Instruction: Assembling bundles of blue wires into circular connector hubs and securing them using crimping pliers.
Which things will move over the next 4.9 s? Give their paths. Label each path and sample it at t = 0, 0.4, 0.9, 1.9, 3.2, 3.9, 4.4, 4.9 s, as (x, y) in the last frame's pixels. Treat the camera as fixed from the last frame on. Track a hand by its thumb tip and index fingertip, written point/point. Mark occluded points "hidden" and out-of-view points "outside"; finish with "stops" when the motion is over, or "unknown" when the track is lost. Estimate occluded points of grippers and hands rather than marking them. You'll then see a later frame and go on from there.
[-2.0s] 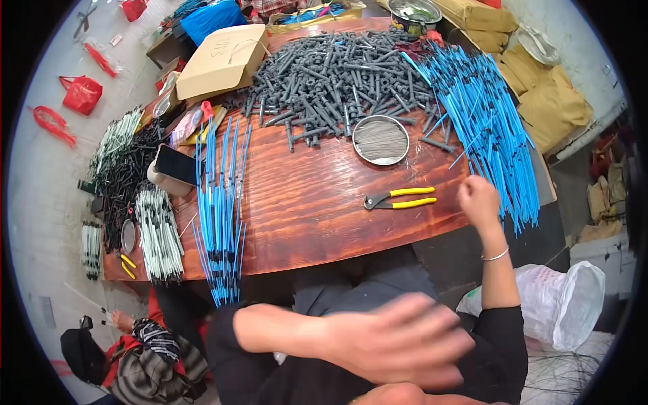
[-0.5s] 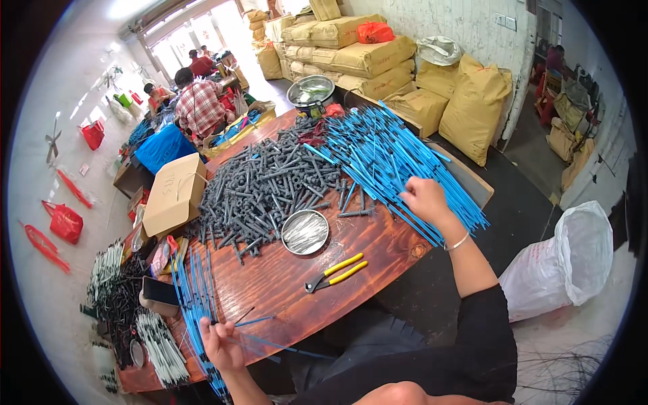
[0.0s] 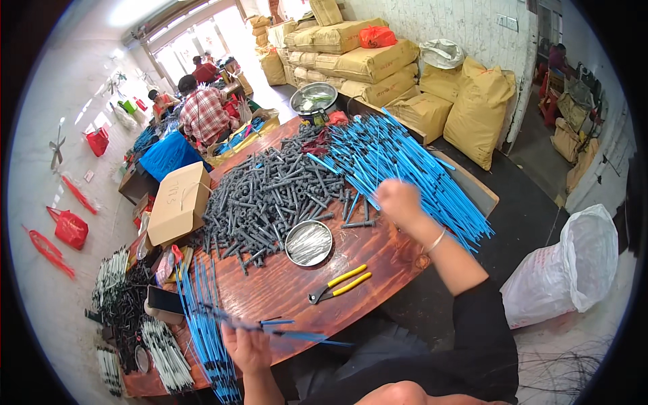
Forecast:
bundle of blue ribs with black tips: (258, 328) (259, 336) (269, 306) (268, 359) (251, 323) (257, 313) (260, 329) (252, 324)
left hand: (237, 326)/(236, 320) (231, 334)/(232, 327) (264, 286)/(261, 281) (263, 359)/(259, 357) (224, 319)/(226, 314) (238, 302)/(234, 295) (238, 328)/(244, 325) (241, 318)/(243, 312)
right hand: (379, 197)/(382, 197) (427, 177)/(429, 179) (361, 296)/(366, 294) (396, 165)/(402, 167) (362, 162)/(365, 166) (304, 298)/(300, 292) (374, 152)/(374, 152) (367, 148)/(368, 146)

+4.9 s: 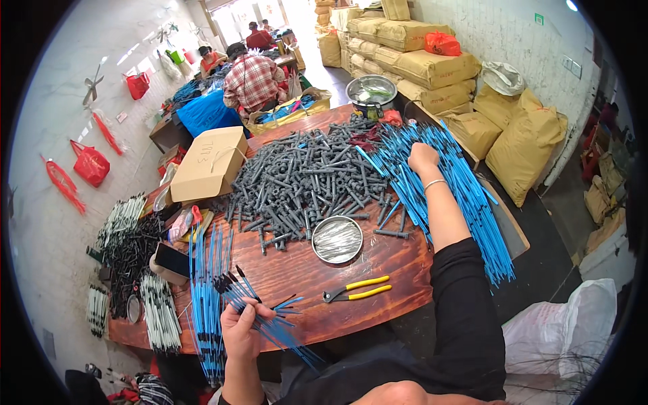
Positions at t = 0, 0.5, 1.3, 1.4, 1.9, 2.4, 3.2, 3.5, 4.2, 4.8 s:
bundle of blue ribs with black tips: (259, 316) (270, 307) (255, 314) (257, 309) (254, 311) (261, 337) (302, 356) (309, 356) (303, 353) (302, 337)
left hand: (249, 307)/(252, 301) (262, 296)/(259, 285) (242, 315)/(242, 304) (251, 308)/(250, 296) (242, 291)/(253, 280) (270, 353)/(269, 341) (314, 361)/(318, 357) (320, 369)/(326, 363) (315, 360)/(319, 352) (313, 349)/(317, 339)
right hand: (412, 156)/(414, 154) (301, 296)/(301, 288) (413, 171)/(414, 170) (416, 162)/(418, 162) (314, 280)/(311, 278) (297, 336)/(287, 314) (337, 283)/(341, 284) (332, 223)/(333, 223) (336, 226)/(336, 226) (324, 337)/(311, 335)

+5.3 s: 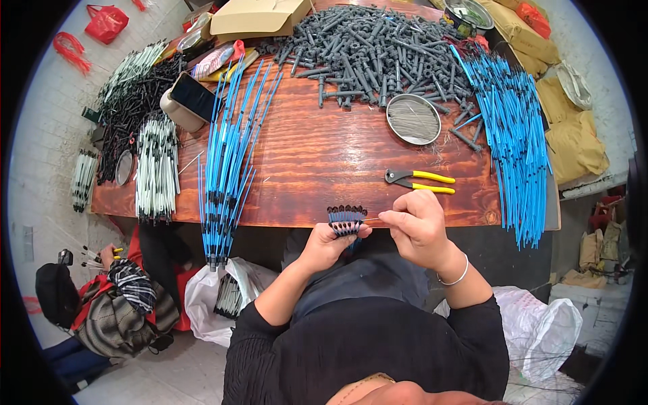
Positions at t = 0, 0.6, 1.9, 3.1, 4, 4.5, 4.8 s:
thin metal wire: (369, 220) (365, 224) (361, 227) (361, 223) (359, 228) (359, 235) (361, 236)
left hand: (356, 237)/(366, 228) (357, 237)/(366, 229) (363, 237)/(373, 230) (347, 229)/(365, 228) (338, 223)/(366, 233) (331, 216)/(363, 228) (332, 216)/(367, 230)
right hand: (396, 225)/(389, 218) (384, 227)/(379, 221) (381, 228)/(371, 217) (420, 119)/(422, 118) (412, 225)/(384, 214) (405, 226)/(374, 214) (405, 223)/(382, 214)

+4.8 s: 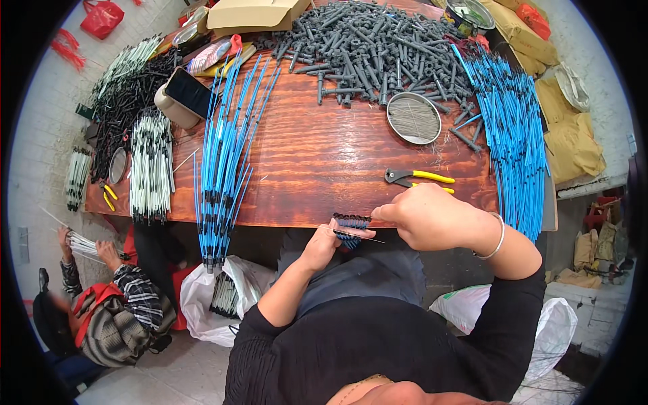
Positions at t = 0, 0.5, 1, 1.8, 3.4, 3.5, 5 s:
bundle of blue ribs with black tips: (350, 230) (351, 230) (351, 230) (348, 230) (350, 227) (350, 227) (320, 298)
thin metal wire: (360, 237) (361, 237) (361, 236) (360, 234) (360, 225) (360, 224) (325, 353)
thin metal wire: (369, 219) (363, 217) (355, 218) (352, 218) (362, 212) (362, 212) (308, 371)
left hand: (332, 216)/(367, 231) (333, 216)/(363, 229) (331, 215)/(367, 228) (333, 219)/(364, 229) (329, 216)/(367, 224) (327, 215)/(367, 223) (340, 321)/(352, 312)
right hand: (406, 225)/(383, 216) (389, 223)/(380, 218) (388, 224)/(362, 214) (376, 223)/(356, 216) (391, 214)/(383, 208) (394, 215)/(387, 211) (365, 265)/(355, 216)

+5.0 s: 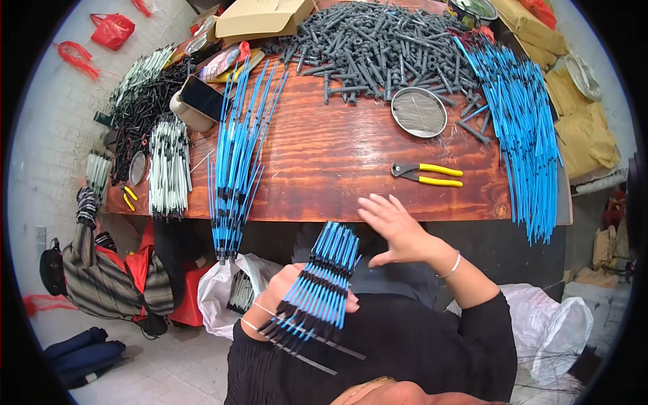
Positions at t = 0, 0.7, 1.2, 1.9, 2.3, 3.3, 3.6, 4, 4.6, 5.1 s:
bundle of blue ribs with black tips: (320, 287) (354, 254) (361, 216) (354, 223) (359, 217) stops
yellow-handled pliers: (426, 174) (426, 174) (429, 169) (439, 169) stops
thin metal wire: (322, 341) (365, 282) (377, 220) hidden hidden (363, 235) (370, 231) (368, 227) (375, 229) (376, 233)
thin metal wire: (304, 358) (353, 295) hidden hidden hidden (366, 240) (374, 239) (367, 235) (375, 237) (373, 240)
left hand: (340, 310)/(351, 301) (360, 282)/(369, 274) (375, 237)/(384, 230) (361, 243)/(349, 209) (373, 243)/(380, 230) stops
right hand: (373, 260)/(362, 211) (379, 230)/(342, 194) (423, 184)/(427, 173) (348, 207)/(376, 210) (361, 224)/(379, 219) (360, 254)/(354, 201) (391, 205)/(386, 187) (392, 231)/(393, 224) (400, 231)/(406, 227) (387, 237)/(395, 207)

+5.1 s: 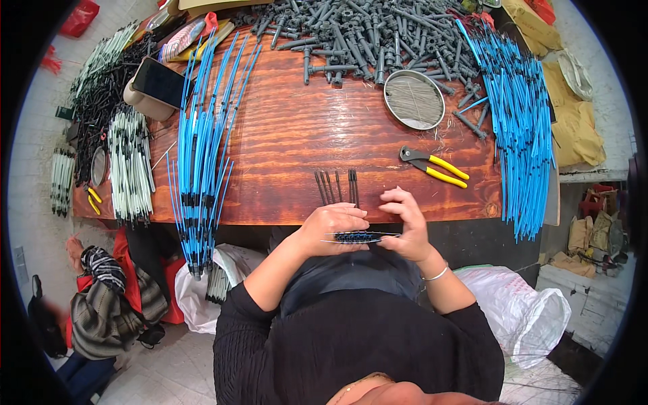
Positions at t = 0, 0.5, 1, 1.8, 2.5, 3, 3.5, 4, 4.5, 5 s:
thin metal wire: hidden hidden hidden (376, 168) (365, 171) (362, 169) (354, 171) stops
left hand: (364, 245)/(367, 226) (364, 242)/(368, 224) (359, 240)/(361, 217) (362, 241)/(363, 214) (361, 242)/(366, 209) (361, 241)/(366, 212) (360, 244)/(367, 214) (361, 241)/(367, 210) stops
right hand: (378, 241)/(386, 207) (369, 201)/(367, 180) (381, 130)/(386, 129) (399, 183)/(393, 179) (392, 175)/(387, 170) (387, 170)/(388, 168) (381, 178)/(368, 164) (387, 186)/(369, 169) stops

